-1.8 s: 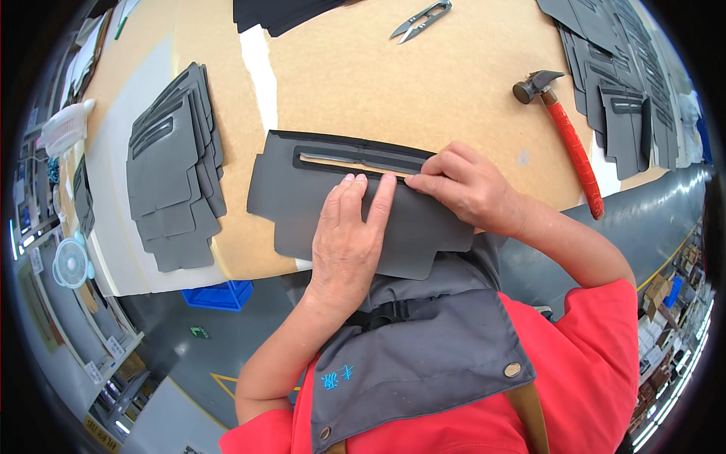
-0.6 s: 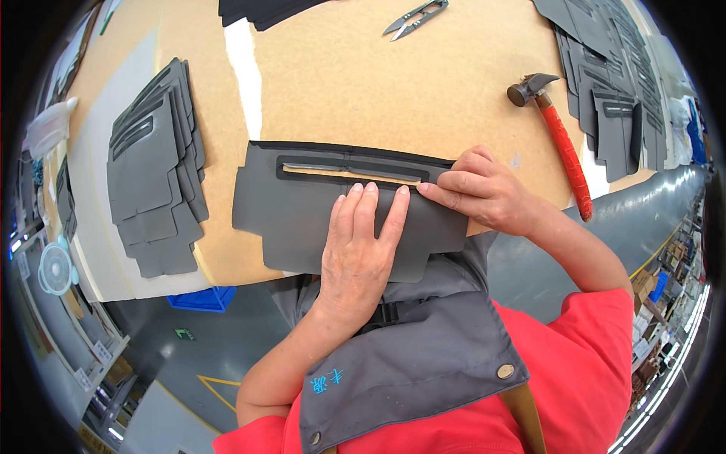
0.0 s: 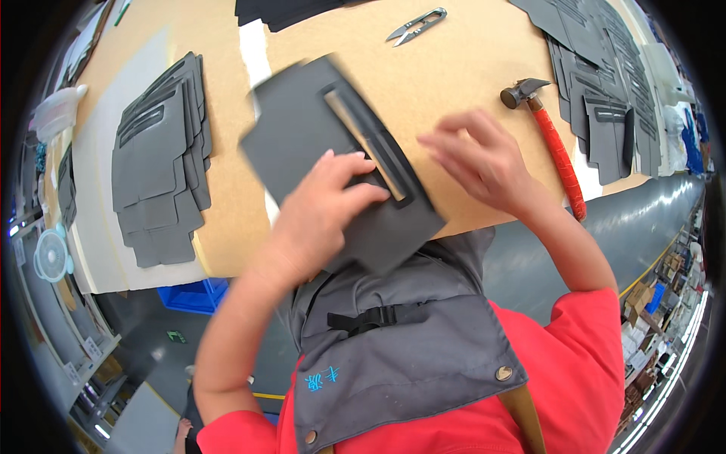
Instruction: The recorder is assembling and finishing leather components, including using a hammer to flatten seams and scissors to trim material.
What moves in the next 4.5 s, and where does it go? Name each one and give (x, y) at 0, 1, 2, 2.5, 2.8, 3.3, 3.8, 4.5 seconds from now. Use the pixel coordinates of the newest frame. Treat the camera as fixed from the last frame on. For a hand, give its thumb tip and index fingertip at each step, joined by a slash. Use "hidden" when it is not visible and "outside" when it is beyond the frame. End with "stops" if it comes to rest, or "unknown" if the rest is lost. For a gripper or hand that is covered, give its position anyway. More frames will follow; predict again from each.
gray leather panel with slot: (335, 165) (372, 123) (369, 125) (368, 125) stops
left hand: (336, 204)/(379, 184) (282, 165)/(281, 151) (301, 180)/(294, 177) (300, 179)/(294, 177) (304, 174)/(293, 177) (303, 175)/(293, 177) (298, 203)/(307, 172) (306, 213)/(322, 181)
right hand: (435, 162)/(423, 148) (346, 176)/(342, 163) (355, 178)/(322, 171) (355, 189)/(321, 174) (344, 188)/(326, 173) (347, 186)/(324, 170) (349, 184)/(323, 168) (376, 189)/(350, 174)

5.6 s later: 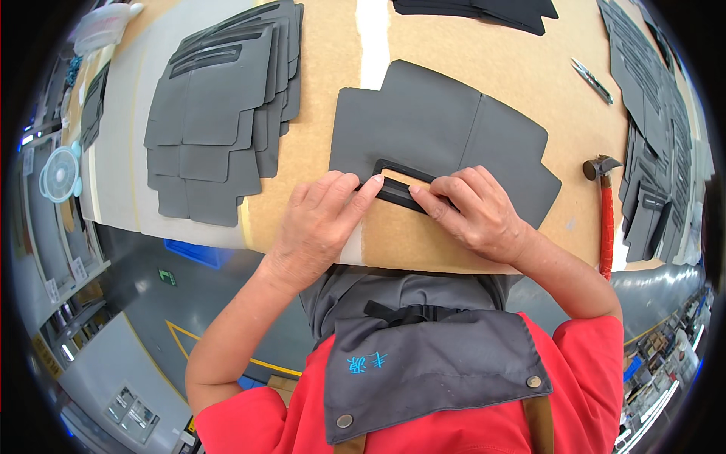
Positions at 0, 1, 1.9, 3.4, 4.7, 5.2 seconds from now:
gray leather panel with slot: (454, 144) (455, 147) (454, 149) (455, 158) stops
left hand: (341, 209)/(376, 177) (379, 222)/(411, 191) (377, 230)/(424, 199) (388, 239)/(428, 218) (384, 236)/(430, 210) (377, 235)/(430, 212)
right hand: (440, 207)/(424, 188) (450, 214)/(431, 197) (455, 216)/(447, 207) (463, 233)/(451, 215) (461, 232)/(448, 213) (457, 238)/(448, 217)

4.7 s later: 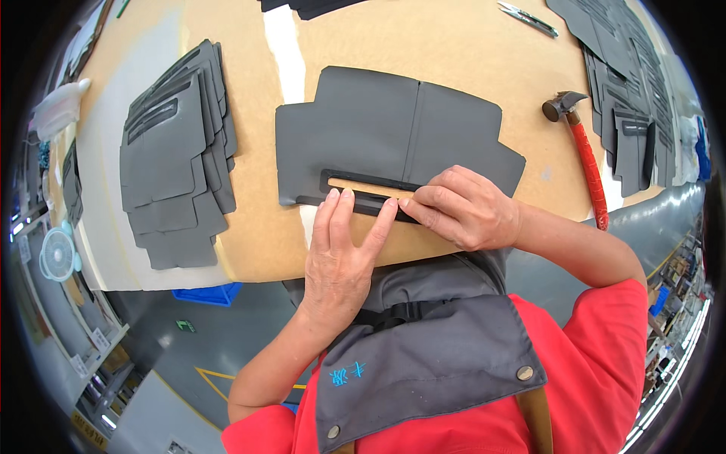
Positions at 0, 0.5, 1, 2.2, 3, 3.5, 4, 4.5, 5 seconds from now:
left hand: (356, 239)/(391, 202) (350, 240)/(393, 204) (354, 240)/(391, 204) (353, 241)/(402, 210) (349, 243)/(403, 209) (390, 248)/(406, 211) (395, 246)/(419, 212) (408, 251)/(434, 217) (406, 256)/(435, 223)
right hand: (430, 216)/(408, 200) (428, 222)/(410, 204) (433, 221)/(413, 204) (439, 224)/(416, 209) (451, 223)/(433, 209) (450, 224)/(429, 211) (457, 225)/(442, 214) (465, 224)/(451, 213) (471, 230)/(454, 224)

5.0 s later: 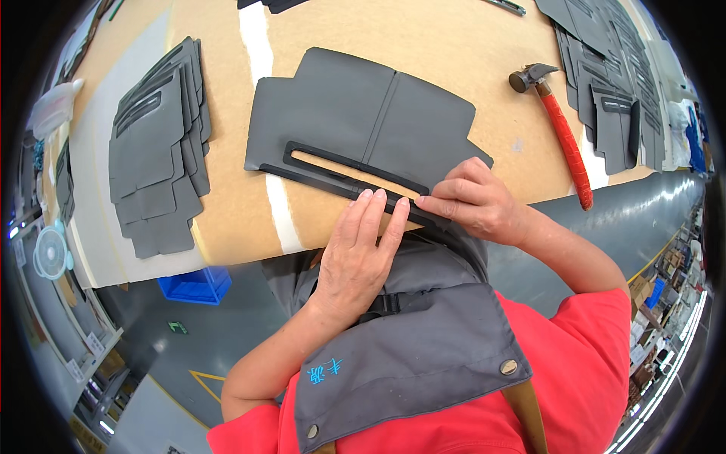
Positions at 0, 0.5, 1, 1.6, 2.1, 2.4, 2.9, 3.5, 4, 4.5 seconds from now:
gray leather panel with slot: (370, 133) (374, 123) (385, 123) (389, 127) (391, 127) (390, 129) (384, 129) (371, 114) (374, 106) (374, 102)
red-handled hammer: (560, 126) (560, 126) (560, 126) (560, 126) (560, 126) (560, 126) (559, 124) (518, 142) (453, 157) (468, 187)
left hand: (377, 236)/(403, 200) (390, 232)/(409, 193) (331, 204)/(347, 166) (330, 212)/(356, 175) (330, 214)/(363, 175) (329, 217)/(365, 177) (330, 219)/(365, 177) (340, 208)/(353, 171) (358, 204)/(357, 171) (361, 205)/(360, 171)
right hand: (444, 208)/(422, 200) (446, 207)/(432, 196) (395, 184)/(375, 169) (410, 194)/(378, 173) (413, 198)/(376, 173) (415, 200)/(380, 173) (548, 111)/(556, 86) (498, 164)/(512, 116) (439, 160)/(407, 115) (457, 175)/(438, 135)

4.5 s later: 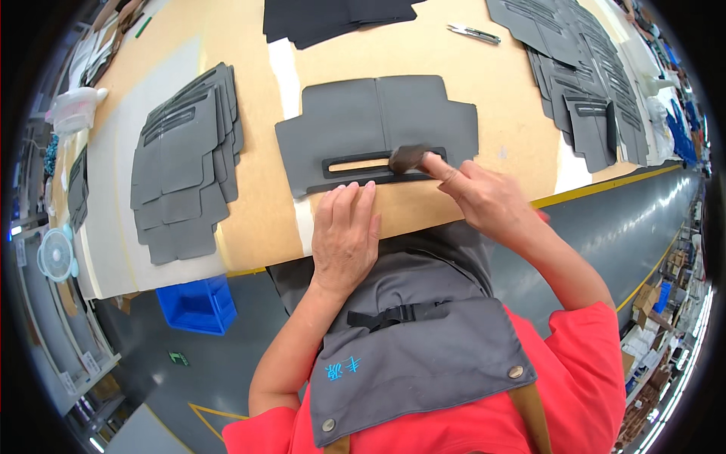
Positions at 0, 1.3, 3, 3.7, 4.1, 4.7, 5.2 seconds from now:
gray leather panel with slot: (379, 132) (372, 136) (529, 16) stops
red-handled hammer: (463, 184) (541, 130) stops
gray leather panel with slot: (174, 148) (174, 148) (175, 155) (233, 154) (349, 163) (352, 163) (386, 173)
left hand: (372, 218)/(371, 185) (361, 228)/(334, 179) (149, 157)/(150, 150) (184, 222)/(176, 205) (325, 190)/(326, 171) (340, 198)/(337, 178) (335, 144)/(329, 118)
right hand: (454, 180)/(435, 143) (509, 146)/(514, 109) (238, 125)/(232, 123) (320, 95)/(316, 90) (451, 132)/(453, 123) (504, 132)/(506, 134) (531, 121)/(529, 113)

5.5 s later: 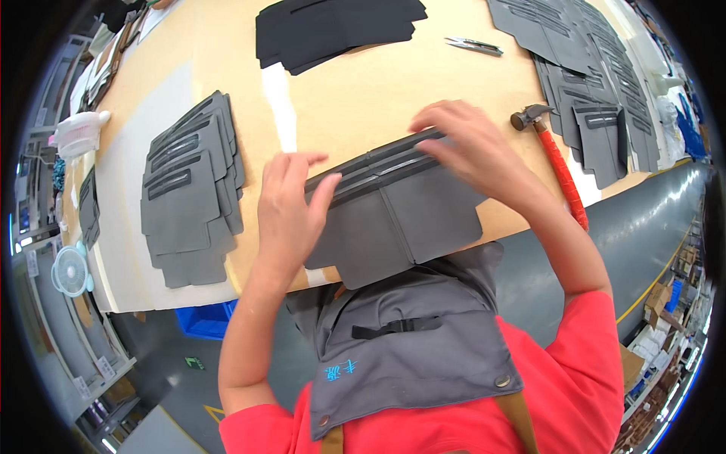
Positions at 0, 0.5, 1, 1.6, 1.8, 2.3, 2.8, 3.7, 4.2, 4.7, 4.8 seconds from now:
gray leather panel with slot: (391, 207) (398, 218) (394, 217) (396, 218) (395, 219) (379, 217) (377, 223) (370, 229) stops
left hand: (332, 184)/(321, 158) (345, 209)/(333, 176) (350, 211)/(333, 175) (348, 215)/(331, 180) (348, 215)/(332, 182) (333, 195)/(312, 161) (342, 200)/(324, 168) (378, 209)/(354, 171) (392, 217)/(369, 176) stops
right hand: (428, 140)/(425, 120) (357, 169)/(363, 160) (358, 172)/(346, 163) (362, 185)/(336, 167) (360, 186)/(326, 170) (357, 170)/(335, 160) (371, 180)/(338, 170) (395, 181)/(378, 167) (403, 187)/(384, 173) (413, 194)/(389, 179) (413, 193)/(389, 178)

